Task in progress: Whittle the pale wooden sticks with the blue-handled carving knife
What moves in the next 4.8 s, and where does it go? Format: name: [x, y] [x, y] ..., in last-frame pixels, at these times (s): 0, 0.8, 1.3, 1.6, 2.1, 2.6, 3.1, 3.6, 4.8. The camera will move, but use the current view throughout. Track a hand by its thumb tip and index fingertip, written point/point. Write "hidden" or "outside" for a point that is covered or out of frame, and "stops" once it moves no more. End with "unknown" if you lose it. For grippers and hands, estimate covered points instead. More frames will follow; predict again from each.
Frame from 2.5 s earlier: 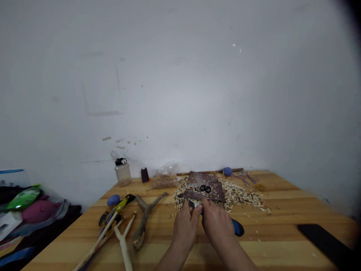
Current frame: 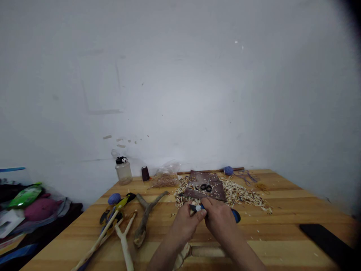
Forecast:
blue-handled carving knife: [204, 209] [220, 197] [207, 207] [206, 210] [206, 210] [205, 211] [205, 209] [211, 206] [207, 209]
pale forked whittled stick: [188, 249] [197, 233] [197, 221] [197, 215] [195, 232] [194, 238] [197, 237] [195, 213] [194, 211]
right hand: [209, 209]/[204, 210] [214, 195]/[214, 199] [206, 207]/[202, 206] [210, 211]/[204, 207] [212, 213]/[204, 210] [209, 213]/[202, 211] [212, 209]/[204, 204] stops

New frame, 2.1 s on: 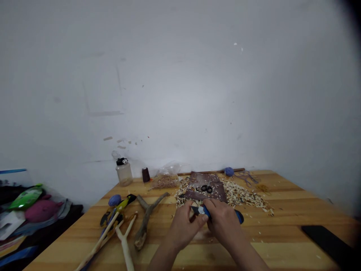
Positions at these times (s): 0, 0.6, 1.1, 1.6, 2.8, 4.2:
blue-handled carving knife: [207, 212] [206, 213] [206, 210] [212, 208] [208, 210] [214, 207]
pale forked whittled stick: [196, 233] [195, 240] [198, 239] [196, 214] stops
left hand: [205, 215]/[200, 214] [205, 216]/[199, 219] [203, 212]/[201, 220] [197, 207]/[199, 214] [202, 209]/[200, 210] [199, 207]/[200, 215]
right hand: [212, 214]/[205, 211] [210, 215]/[203, 212] [213, 210]/[205, 206] [211, 207]/[204, 203] stops

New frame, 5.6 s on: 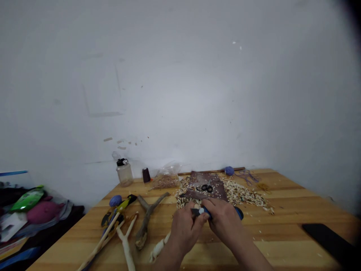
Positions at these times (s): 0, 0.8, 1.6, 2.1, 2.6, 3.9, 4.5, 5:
blue-handled carving knife: [207, 212] [217, 203] [216, 211] [208, 209] [206, 211] [204, 212] [216, 200] [206, 209]
pale forked whittled stick: [167, 240] [183, 221] [191, 215] [174, 219] [172, 224] [172, 226] [173, 222] [172, 221]
left hand: [205, 212]/[200, 220] [195, 208]/[202, 211] [202, 212]/[205, 218] [196, 209]/[198, 212] [193, 210]/[194, 212] [197, 207]/[193, 213] [200, 207]/[197, 211] [197, 210]/[197, 211]
right hand: [209, 212]/[204, 212] [207, 200]/[206, 204] [205, 204]/[201, 200] [210, 208]/[205, 201] [211, 211]/[207, 209] [209, 210]/[205, 210] [217, 201]/[215, 200] [208, 209]/[203, 206]

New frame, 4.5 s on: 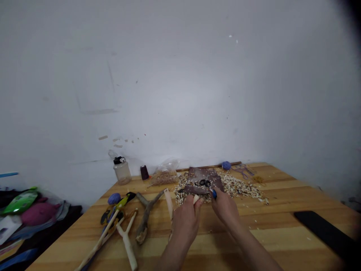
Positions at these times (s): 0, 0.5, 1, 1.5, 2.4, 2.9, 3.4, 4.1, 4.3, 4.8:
blue-handled carving knife: [214, 194] [205, 203] [203, 203] [204, 203] [215, 202] [221, 201] [216, 204] [225, 198] [223, 199] [225, 203]
pale forked whittled stick: [172, 217] [171, 216] [172, 216] [172, 216] [173, 217] [197, 209] [194, 236] [193, 188] [190, 187] [195, 187]
left hand: [198, 201]/[196, 205] [196, 204]/[195, 205] [199, 204]/[196, 207] [198, 202]/[195, 206] [195, 203]/[196, 206] [191, 206]/[191, 197] [204, 208]/[208, 212] [165, 189]/[165, 190] [180, 195]/[179, 193] [167, 195]/[164, 190]
right hand: [214, 194]/[212, 194] [206, 203]/[201, 200] [206, 205]/[202, 204] [205, 203]/[203, 203] [203, 192]/[203, 196] [210, 189]/[211, 195] [204, 194]/[205, 198] [216, 183]/[218, 191] [216, 184]/[217, 190] [220, 184]/[221, 193]

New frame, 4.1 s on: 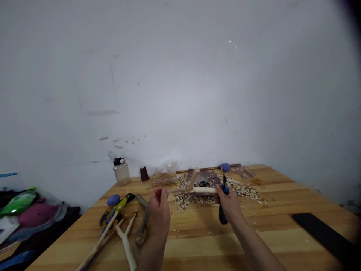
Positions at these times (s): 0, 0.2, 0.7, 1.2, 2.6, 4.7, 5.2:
blue-handled carving knife: [224, 199] [222, 200] [224, 205] [210, 212] [201, 174] [195, 179] [198, 177]
pale forked whittled stick: [193, 189] [190, 188] [194, 188] [174, 209] [184, 184] hidden [172, 187]
left hand: [165, 190]/[165, 191] [180, 196]/[179, 194] [167, 195]/[164, 191] [198, 207]/[198, 196] [185, 169]/[191, 172] unknown
right hand: [216, 185]/[217, 192] [215, 185]/[216, 192] [219, 186]/[220, 194] [201, 194]/[205, 204] [197, 174]/[195, 174] [202, 178]/[196, 178] [196, 178]/[192, 177]

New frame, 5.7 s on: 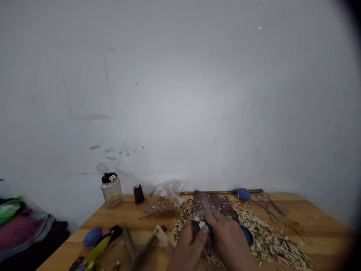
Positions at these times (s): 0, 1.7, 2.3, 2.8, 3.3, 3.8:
blue-handled carving knife: [210, 228] [211, 229] [210, 228] [212, 226] [233, 223] [231, 213]
pale forked whittled stick: [169, 247] [165, 251] [162, 253] [164, 254] [196, 245] [199, 240]
left hand: [205, 226]/[203, 221] [195, 226]/[193, 214] [195, 230]/[194, 220] [204, 231]/[207, 227] unknown
right hand: [213, 227]/[205, 224] [212, 230]/[206, 222] [213, 227]/[207, 221] [200, 221]/[198, 224] [219, 207]/[218, 213] [219, 210]/[216, 208]

